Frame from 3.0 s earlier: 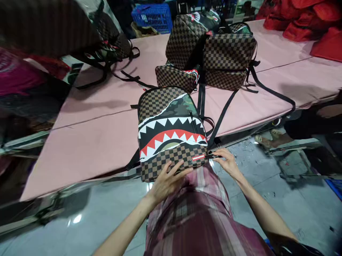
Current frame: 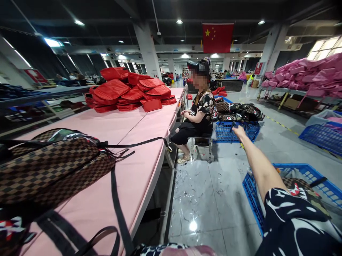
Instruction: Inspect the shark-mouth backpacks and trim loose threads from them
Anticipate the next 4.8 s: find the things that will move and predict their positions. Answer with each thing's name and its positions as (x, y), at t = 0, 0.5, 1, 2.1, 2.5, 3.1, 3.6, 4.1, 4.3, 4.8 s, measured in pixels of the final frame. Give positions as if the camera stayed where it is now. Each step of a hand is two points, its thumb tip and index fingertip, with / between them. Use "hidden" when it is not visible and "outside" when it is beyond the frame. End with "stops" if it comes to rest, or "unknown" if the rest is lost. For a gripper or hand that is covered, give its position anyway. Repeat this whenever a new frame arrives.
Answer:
small black thread snips: hidden (152, 219) outside outside outside outside outside outside stops

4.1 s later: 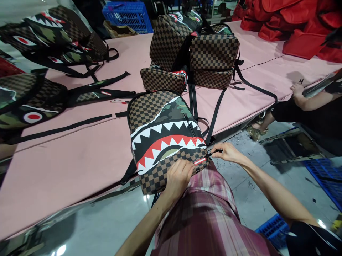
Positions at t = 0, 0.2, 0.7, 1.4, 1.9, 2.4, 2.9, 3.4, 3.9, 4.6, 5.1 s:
checkered shark-mouth backpack: (166, 140) (165, 140) (166, 141) (166, 140) (165, 140) (165, 140) (164, 140) (167, 142) (171, 142) (172, 161) (173, 156)
small black thread snips: (214, 152) (215, 152) (215, 153) (201, 161) (200, 161) (203, 178) (201, 170) (237, 164) (209, 140) (204, 122) (191, 119)
left hand: (192, 166)/(193, 168) (193, 166)/(194, 168) (193, 166)/(194, 168) (193, 167)/(193, 168) (192, 166)/(192, 167) (191, 162)/(190, 167) (190, 163)/(191, 168) (196, 165)/(197, 170) (143, 158)/(137, 152) (184, 122)/(182, 120) (182, 116)/(183, 119)
right hand: (212, 155)/(212, 155) (213, 156)/(212, 155) (212, 156)/(211, 155) (203, 159)/(203, 158) (201, 157)/(202, 156) (202, 173)/(199, 180) (201, 168)/(198, 172) (239, 162)/(234, 163) (209, 142)/(204, 140) (203, 123)/(203, 121) (192, 120)/(192, 119)

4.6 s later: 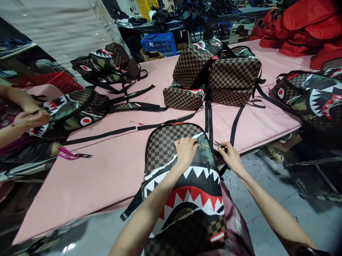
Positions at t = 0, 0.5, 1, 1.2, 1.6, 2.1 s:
checkered shark-mouth backpack: (183, 191) (185, 184) (185, 184) (186, 183) (186, 190) (184, 195)
small black thread snips: (220, 146) (206, 142) (203, 142) (210, 139) (207, 164) (211, 184)
left hand: (199, 145)/(197, 143) (197, 137)/(198, 141) (198, 137)/(199, 141) (201, 143)/(202, 151) (195, 163)/(197, 165) (212, 166)/(198, 160)
right hand: (219, 148)/(219, 144) (208, 142)/(207, 141) (205, 142)/(204, 142) (210, 140)/(210, 138) (205, 167)/(202, 159) (218, 196)/(210, 197)

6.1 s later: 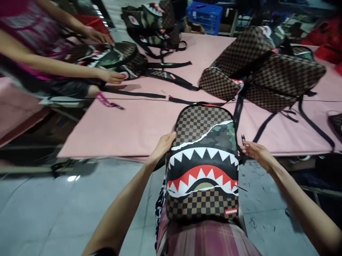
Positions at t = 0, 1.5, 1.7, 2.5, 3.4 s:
checkered shark-mouth backpack: (203, 164) (212, 167) (208, 170) (210, 168) (207, 171)
left hand: (178, 135)/(179, 143) (186, 140)/(181, 151) (180, 140)/(174, 146) unknown
right hand: (242, 145)/(239, 144) (238, 142)/(240, 146) (234, 143)/(236, 146) stops

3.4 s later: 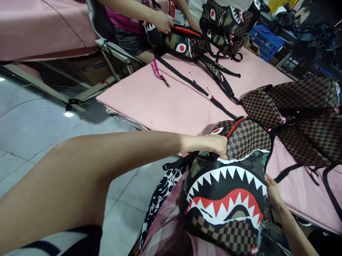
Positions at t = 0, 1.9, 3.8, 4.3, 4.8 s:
checkered shark-mouth backpack: (229, 191) (211, 153) (234, 176) (227, 186) (232, 185)
left hand: (228, 162)/(221, 150) (215, 143)/(212, 142) (216, 143)/(204, 147) (212, 144)/(201, 147) (216, 145)/(205, 149)

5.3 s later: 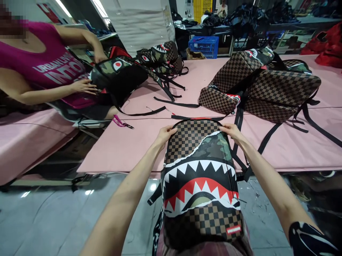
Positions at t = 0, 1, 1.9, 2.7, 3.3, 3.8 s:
checkered shark-mouth backpack: (200, 182) (200, 196) (203, 178) (202, 182) stops
small black thread snips: (245, 155) (245, 155) (245, 155) (245, 155) (247, 149) (195, 151)
right hand: (219, 128)/(221, 130) (214, 132)/(220, 138) (219, 233)/(218, 234) (240, 222)/(236, 223) (244, 147)/(243, 150) (195, 158)/(195, 152)

